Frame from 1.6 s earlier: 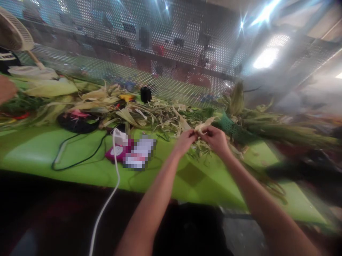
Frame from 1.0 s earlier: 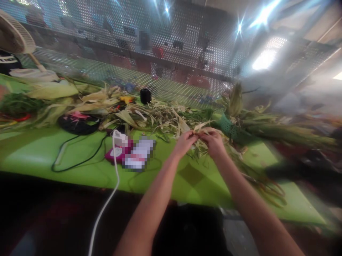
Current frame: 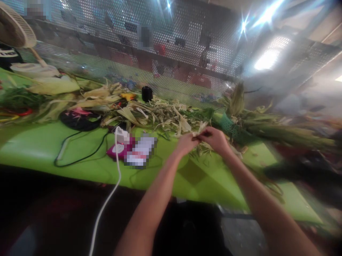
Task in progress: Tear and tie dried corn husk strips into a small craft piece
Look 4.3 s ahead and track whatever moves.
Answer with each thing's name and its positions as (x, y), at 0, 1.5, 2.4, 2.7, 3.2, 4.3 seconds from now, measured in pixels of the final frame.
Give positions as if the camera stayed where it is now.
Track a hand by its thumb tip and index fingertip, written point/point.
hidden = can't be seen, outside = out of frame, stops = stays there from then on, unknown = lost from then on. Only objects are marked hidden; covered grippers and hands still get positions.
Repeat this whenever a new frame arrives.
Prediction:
left hand: (199, 141)/(200, 143) (197, 136)/(199, 144) (198, 133)/(198, 136) (202, 134)/(195, 133) (200, 135)/(198, 131) (198, 136)/(199, 131)
right hand: (198, 136)/(200, 136) (201, 138)/(198, 139) (200, 136)/(199, 137) (203, 134)/(201, 135) (201, 135)/(200, 136) (200, 134)/(203, 126)

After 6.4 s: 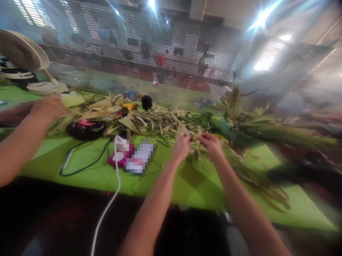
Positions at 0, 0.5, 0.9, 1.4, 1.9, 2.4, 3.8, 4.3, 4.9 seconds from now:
dried corn husk strip craft piece: (194, 136) (195, 137) (194, 138) (195, 139) (199, 140) (197, 139) (206, 140) (199, 144) (191, 130)
left hand: (190, 140)/(195, 141) (189, 143)/(194, 143) (195, 142)/(196, 146) (200, 143)/(201, 143) (205, 148)/(201, 152) (195, 140)/(195, 141) unknown
right hand: (197, 137)/(198, 137) (200, 136)/(202, 139) (199, 136)/(200, 138) (198, 140)/(199, 133) (200, 136)/(201, 137) (200, 139)/(201, 141) (207, 138)/(205, 137) (200, 146)/(197, 141) (196, 133)/(195, 127)

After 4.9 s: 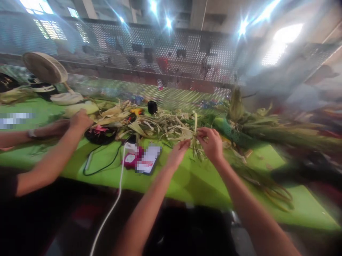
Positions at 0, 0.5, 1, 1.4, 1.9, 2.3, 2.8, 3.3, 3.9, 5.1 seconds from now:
dried corn husk strip craft piece: (194, 134) (195, 130) (194, 131) (189, 133) (184, 131) (185, 129) (186, 131) (186, 130) (185, 130) (189, 130)
left hand: (190, 142)/(190, 141) (194, 131)/(195, 131) (194, 134)/(195, 137) (188, 131)/(189, 134) (189, 137)/(188, 135) (185, 129)/(185, 133) (187, 132)/(188, 132) (187, 131)/(188, 132) (185, 130)/(187, 131) (191, 133)/(191, 134)
right hand: (198, 136)/(198, 130) (197, 132)/(199, 130) (196, 127)/(197, 130) (190, 139)/(191, 142) (181, 132)/(178, 130) (188, 130)/(188, 129) (189, 132)/(191, 131) (189, 133)/(192, 132) (190, 133)/(192, 132) (192, 129)/(191, 130)

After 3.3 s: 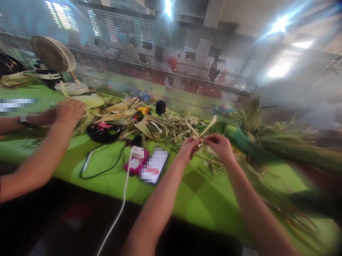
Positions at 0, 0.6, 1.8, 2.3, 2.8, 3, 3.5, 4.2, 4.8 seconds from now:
left hand: (202, 138)/(201, 139) (200, 137)/(200, 138) (205, 141)/(204, 142) (208, 143)/(206, 140) (207, 144)/(205, 139) (207, 143)/(205, 140) (203, 139)/(201, 143) (206, 142)/(205, 139) (200, 138)/(199, 140)

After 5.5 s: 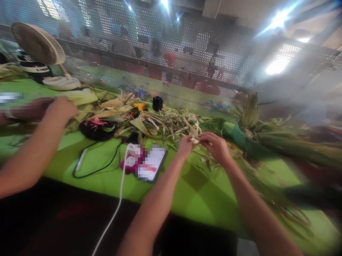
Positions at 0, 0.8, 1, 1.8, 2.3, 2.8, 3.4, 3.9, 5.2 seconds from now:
dried corn husk strip craft piece: (195, 138) (199, 136) (200, 136) (200, 136) (202, 136) (203, 137) (201, 139) (200, 140) (194, 139)
left hand: (201, 139)/(201, 141) (203, 143)/(204, 143) (203, 142)/(204, 144) (204, 143)/(202, 142) (204, 142)/(202, 144) (204, 144)/(202, 143) (205, 144)/(200, 146) (204, 146)/(198, 148) (194, 134)/(190, 137)
right hand: (201, 141)/(198, 141) (201, 138)/(202, 135) (201, 138)/(203, 137) (201, 138)/(205, 139) (205, 136)/(206, 137) (211, 134)/(210, 133) (205, 140)/(205, 142) (203, 143)/(201, 145) (197, 143)/(198, 144)

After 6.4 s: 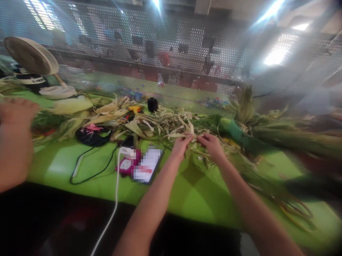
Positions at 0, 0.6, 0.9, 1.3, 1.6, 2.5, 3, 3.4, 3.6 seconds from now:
dried corn husk strip craft piece: (192, 136) (193, 134) (198, 136) (200, 139) (193, 135) (192, 136) (196, 135) (198, 138) (194, 136)
left hand: (194, 135)/(192, 137) (196, 136)/(191, 140) (200, 139)/(197, 142) (203, 143)/(199, 145) (191, 133)/(193, 136) (192, 133)/(191, 138) (196, 137)/(195, 141) (200, 139)/(198, 143) (191, 133)/(193, 136)
right hand: (197, 137)/(198, 140) (205, 135)/(206, 134) (199, 136)/(200, 139) (203, 134)/(206, 136) (204, 131)/(201, 136) (191, 141)/(194, 145) (199, 137)/(200, 139) (201, 135)/(202, 136) (200, 135)/(201, 139)

